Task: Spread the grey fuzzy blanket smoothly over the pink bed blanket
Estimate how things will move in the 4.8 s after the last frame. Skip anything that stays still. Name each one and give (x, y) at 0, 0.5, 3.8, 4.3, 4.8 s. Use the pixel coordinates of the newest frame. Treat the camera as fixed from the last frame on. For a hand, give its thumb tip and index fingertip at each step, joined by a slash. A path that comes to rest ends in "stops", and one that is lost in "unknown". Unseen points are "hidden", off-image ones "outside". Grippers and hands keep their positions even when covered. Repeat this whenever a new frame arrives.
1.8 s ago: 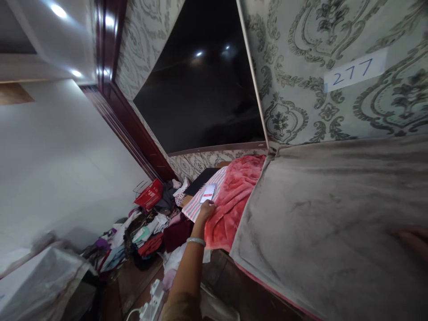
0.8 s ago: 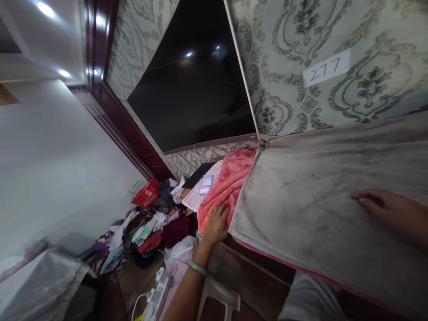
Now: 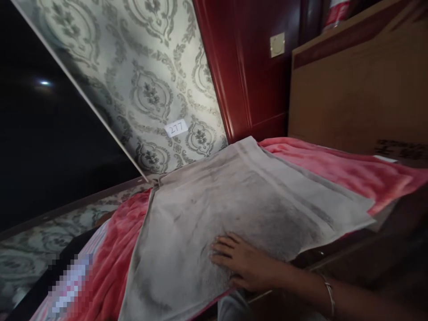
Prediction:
grey fuzzy blanket: (231, 214) (226, 217) (247, 202) (248, 202) (240, 204)
pink plush blanket: (334, 169) (334, 169) (325, 166) (333, 168) (324, 163)
right hand: (228, 284)/(205, 263) (280, 196)/(275, 188) (320, 153)/(327, 156) (344, 152)/(351, 160) unknown

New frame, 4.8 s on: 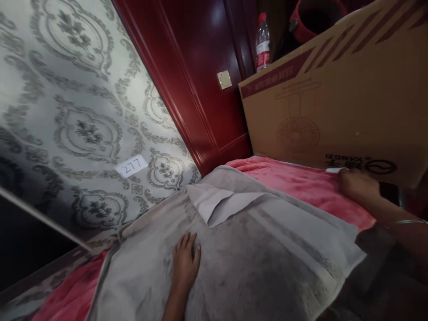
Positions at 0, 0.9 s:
grey fuzzy blanket: (224, 250) (212, 263)
pink plush blanket: (293, 184) (274, 180)
left hand: (194, 246)/(195, 235) (198, 258)/(199, 243)

